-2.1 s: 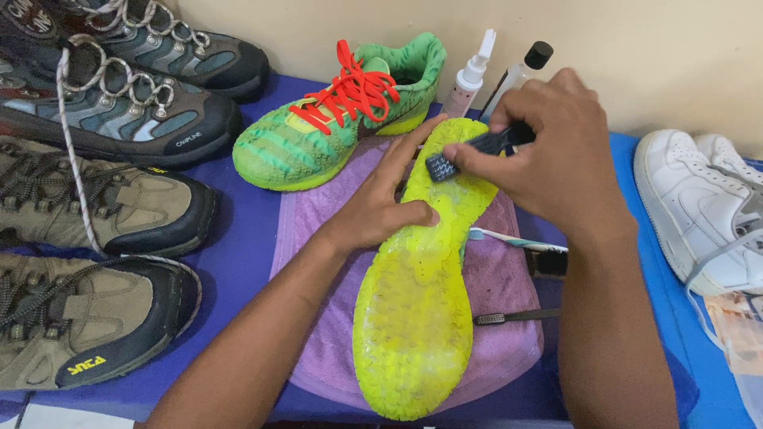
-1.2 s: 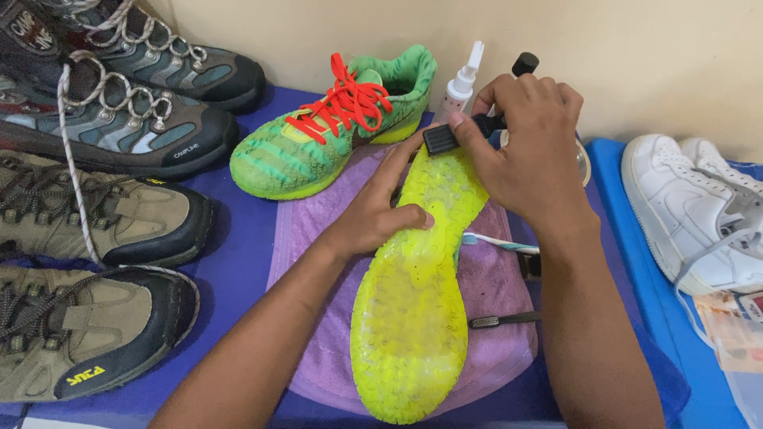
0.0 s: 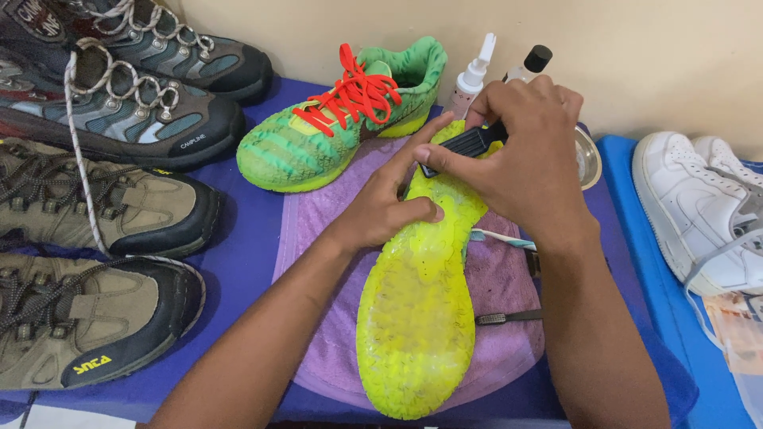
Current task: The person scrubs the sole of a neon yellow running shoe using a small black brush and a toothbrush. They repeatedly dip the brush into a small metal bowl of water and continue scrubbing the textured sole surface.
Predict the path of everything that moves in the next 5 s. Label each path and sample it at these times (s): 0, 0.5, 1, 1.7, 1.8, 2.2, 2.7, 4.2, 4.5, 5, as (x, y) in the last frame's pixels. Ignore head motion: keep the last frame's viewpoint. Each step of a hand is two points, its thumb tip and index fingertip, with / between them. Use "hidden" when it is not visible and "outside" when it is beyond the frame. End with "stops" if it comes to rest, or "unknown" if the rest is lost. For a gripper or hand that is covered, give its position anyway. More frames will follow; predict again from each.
small black scrubbing brush: (479, 141) (506, 141) (499, 135) (509, 128) (490, 128) (492, 129) (497, 123) (507, 125) (519, 120) (514, 133)
right hand: (420, 146)/(474, 132) (447, 152)/(509, 133) (447, 140)/(501, 124) (455, 129)/(508, 114) (428, 127)/(489, 116) (434, 125)/(494, 115) (447, 111)/(502, 113) (456, 123)/(500, 114) (471, 114)/(519, 109) (462, 133)/(505, 132)

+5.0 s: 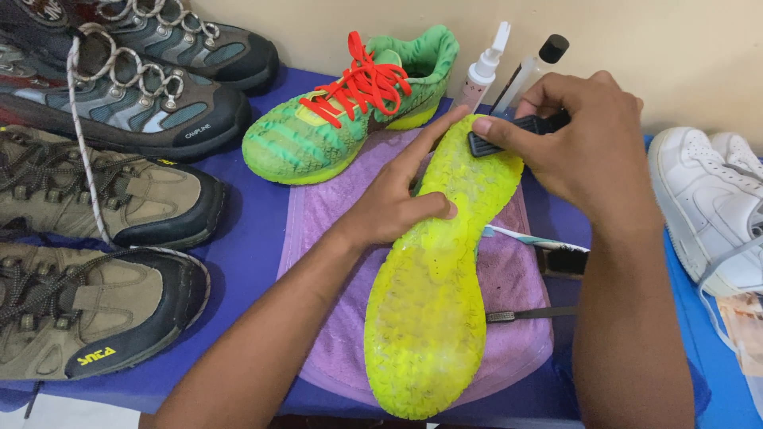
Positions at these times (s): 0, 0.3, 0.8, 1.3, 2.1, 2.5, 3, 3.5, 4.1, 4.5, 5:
small black scrubbing brush: (529, 126) (520, 119) (541, 114) (544, 130) (544, 118) (534, 133) (548, 101) (529, 104) (532, 102) (538, 108) (514, 154)
left hand: (451, 210)/(466, 109) (449, 210)/(463, 109) (451, 209)/(467, 110) (447, 210)/(464, 110) (444, 213)/(462, 115) (444, 210)/(461, 114) (453, 193)/(461, 100) (455, 206)/(459, 115) (452, 206)/(461, 116) (452, 206)/(468, 111) (446, 203)/(466, 111)
right hand: (475, 126)/(520, 126) (466, 113)/(515, 118) (493, 108)/(538, 107) (496, 135)/(530, 130) (492, 121)/(531, 117) (482, 141)/(512, 131) (496, 89)/(533, 97) (475, 92)/(509, 98) (483, 84)/(525, 95) (482, 95)/(524, 108) (461, 156)/(502, 151)

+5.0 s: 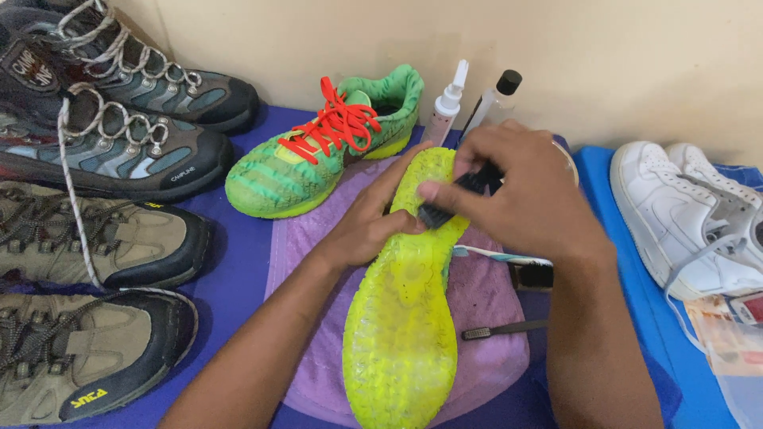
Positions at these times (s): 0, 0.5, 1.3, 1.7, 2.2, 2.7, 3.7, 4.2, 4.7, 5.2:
small black scrubbing brush: (471, 185) (450, 267) (464, 249) (470, 288) (459, 326) (471, 303) (466, 319) (484, 259) (461, 301) (481, 283)
right hand: (423, 189)/(461, 182) (397, 269)/(439, 263) (426, 236)/(453, 242) (432, 276)/(459, 285) (420, 313)/(452, 318) (442, 287)/(456, 295) (429, 302)/(458, 319) (460, 233)/(476, 257) (423, 286)/(438, 303) (451, 258)/(471, 277)

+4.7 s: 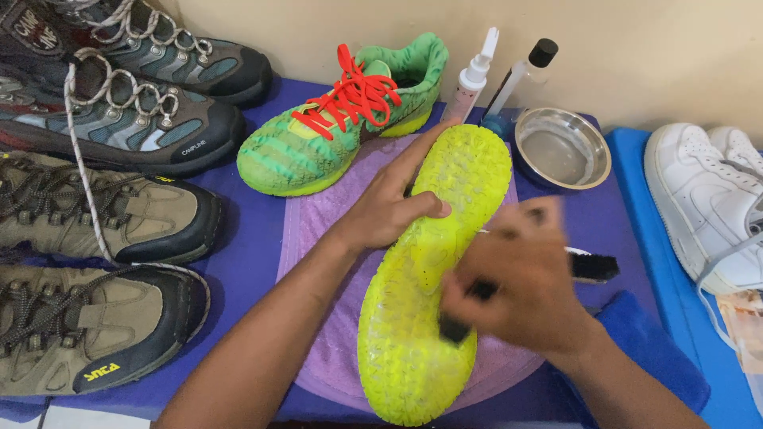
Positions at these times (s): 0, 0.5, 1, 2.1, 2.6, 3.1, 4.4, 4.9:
small black scrubbing brush: (484, 288) (506, 269) (485, 268) (456, 227) (388, 308) (434, 248) (416, 336) (430, 321)
left hand: (442, 212)/(458, 121) (443, 212)/(457, 122) (442, 211)/(458, 122) (423, 192)/(454, 124) (446, 194)/(456, 122) stops
right hand: (443, 270)/(459, 289) (474, 242)/(495, 263) (444, 239)/(469, 266) (418, 190)/(447, 218) (349, 260)/(402, 276) (379, 215)/(426, 231) (349, 361)/(421, 319) (360, 351)/(427, 312)

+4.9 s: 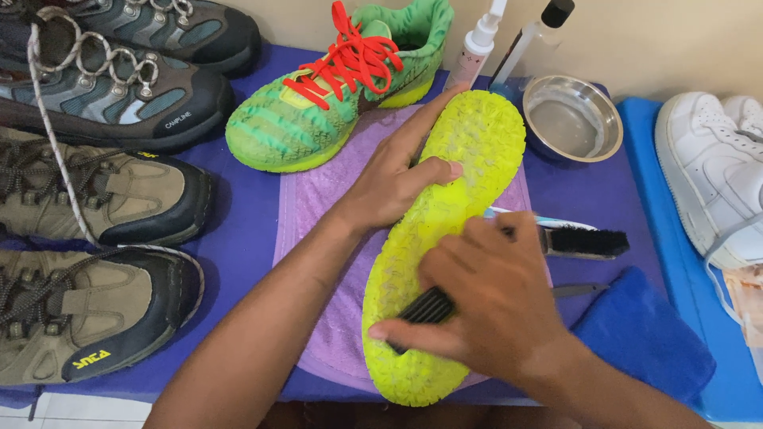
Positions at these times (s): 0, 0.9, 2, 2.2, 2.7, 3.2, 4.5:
small black scrubbing brush: (439, 300) (503, 281) (540, 278) stops
dark gray toothbrush: (570, 291) (570, 291) (570, 291) (555, 300) (618, 183) (620, 135) (527, 237)
left hand: (456, 169)/(465, 85) (434, 140)/(438, 65) (433, 141)/(436, 66) (433, 140)/(436, 66) (434, 140)/(437, 67) (434, 140)/(440, 66) (438, 155)/(458, 105)
right hand: (365, 332)/(435, 291) (431, 306)/(498, 273) (547, 318)/(541, 302) (545, 314)/(540, 295) (620, 204)/(619, 186) (622, 156)/(619, 135) (466, 271)/(504, 233)

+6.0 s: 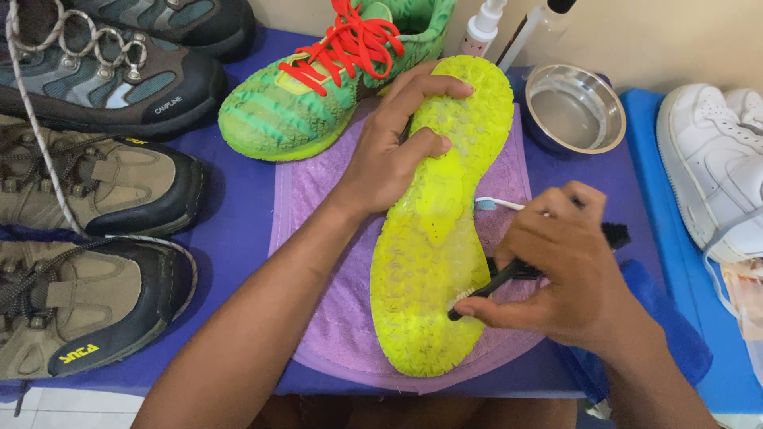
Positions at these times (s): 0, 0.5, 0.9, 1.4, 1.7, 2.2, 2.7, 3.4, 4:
dark gray toothbrush: (504, 275) (518, 282) (535, 246) (535, 267) (532, 274) (512, 294) (486, 333) (496, 324) (480, 332)
right hand: (453, 311)/(504, 274) (465, 314)/(517, 286) (485, 268)/(534, 245) (481, 296)/(522, 267) (478, 289)/(529, 267) (454, 307)/(501, 294) (428, 347)/(488, 327) (440, 342)/(504, 325) (421, 343)/(484, 330)

